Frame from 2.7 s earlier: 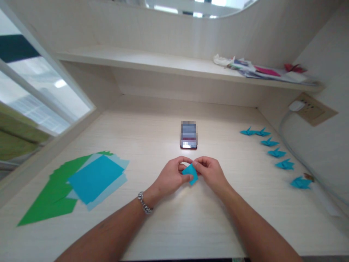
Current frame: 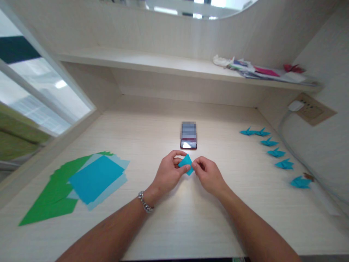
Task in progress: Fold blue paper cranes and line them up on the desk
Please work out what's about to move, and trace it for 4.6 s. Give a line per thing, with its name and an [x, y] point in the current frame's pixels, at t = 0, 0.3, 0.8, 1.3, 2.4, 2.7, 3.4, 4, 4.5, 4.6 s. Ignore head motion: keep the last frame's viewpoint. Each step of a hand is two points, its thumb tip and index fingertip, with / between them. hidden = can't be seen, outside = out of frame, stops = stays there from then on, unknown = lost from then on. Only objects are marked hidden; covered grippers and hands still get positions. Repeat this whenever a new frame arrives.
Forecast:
partly folded blue origami paper: [187, 164] [184, 160] [186, 167] [189, 173] [193, 173] [206, 163] [185, 165] [189, 167] stops
left hand: [191, 167]/[187, 156] [189, 162]/[183, 153] [189, 162]/[188, 163] [192, 165]/[191, 168] [187, 169]/[190, 174] [181, 165]/[183, 169] [189, 163]/[189, 161] [191, 170]/[191, 164] stops
right hand: [193, 164]/[194, 169] [193, 163]/[194, 169] [194, 166]/[194, 171] [194, 169]/[193, 172] [197, 166]/[196, 170] [209, 158]/[210, 162] [192, 166]/[192, 168] [194, 165]/[195, 164] [194, 168]/[194, 167] [194, 168]/[194, 166]

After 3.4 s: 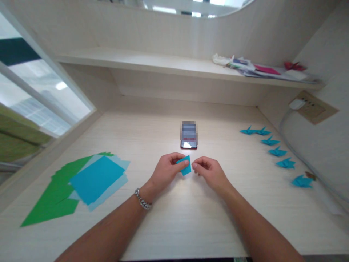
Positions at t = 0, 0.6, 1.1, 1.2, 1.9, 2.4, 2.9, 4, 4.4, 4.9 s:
partly folded blue origami paper: [185, 165] [189, 167] stops
left hand: [189, 163]/[189, 161] [192, 170]/[191, 163] [192, 170]/[191, 164] [192, 170]/[191, 166] [191, 168]/[191, 167] [190, 168]/[191, 170] [189, 169]/[191, 170] [192, 166]/[193, 166] [190, 164]/[193, 163] [190, 167]/[192, 165]

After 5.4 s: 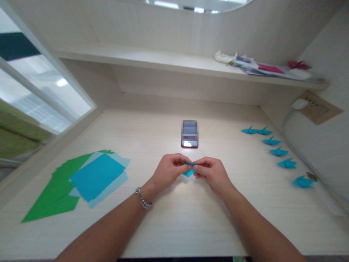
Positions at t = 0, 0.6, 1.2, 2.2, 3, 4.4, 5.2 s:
right hand: [193, 168]/[194, 166] [198, 165]/[196, 162] [194, 166]/[194, 166] [194, 164]/[193, 166] [193, 165]/[191, 166] [193, 166]/[191, 166] [195, 166]/[198, 160]

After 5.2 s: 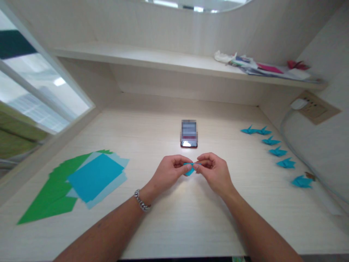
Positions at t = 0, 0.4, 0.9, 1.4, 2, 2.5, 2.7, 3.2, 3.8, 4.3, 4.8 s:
right hand: [194, 166]/[198, 160] [197, 166]/[201, 160] [196, 167]/[200, 164] [198, 164]/[201, 162] [194, 165]/[198, 162] [193, 167]/[197, 164] [194, 166]/[198, 164] [195, 167]/[199, 165] [195, 167]/[195, 171] stops

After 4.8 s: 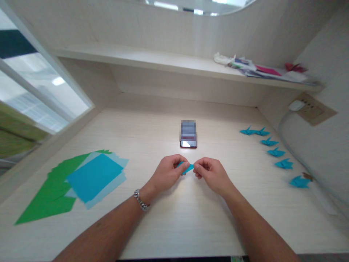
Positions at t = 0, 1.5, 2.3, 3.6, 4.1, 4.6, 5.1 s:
partly folded blue origami paper: [187, 168] [187, 169] [188, 176] [190, 160] [190, 158] [190, 160] [191, 161]
left hand: [190, 164]/[190, 169] [191, 168]/[191, 171] [189, 171]/[192, 175] [188, 160]/[189, 161] [188, 157]/[188, 161] [192, 162]/[188, 159] [192, 163]/[189, 158]
right hand: [194, 166]/[194, 171] [199, 172]/[195, 174] [196, 168]/[196, 172] [185, 170]/[194, 158] [196, 157]/[193, 160] [196, 159]/[196, 161] [199, 159]/[197, 159]

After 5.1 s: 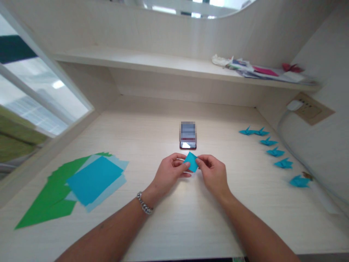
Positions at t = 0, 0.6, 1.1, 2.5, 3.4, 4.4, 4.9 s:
partly folded blue origami paper: [191, 162] [190, 163] [191, 164] [185, 167] [192, 162] [188, 160] [189, 162]
left hand: [192, 164]/[188, 159] [192, 165]/[189, 156] [191, 162]/[190, 159] [185, 159]/[187, 157] [190, 168]/[195, 155] [188, 162]/[192, 160] [191, 162]/[192, 154]
right hand: [199, 160]/[196, 160] [197, 160]/[197, 160] [199, 161]/[195, 162] [189, 173]/[186, 174] [196, 158]/[189, 160] [196, 159]/[194, 156] [192, 164]/[190, 163]

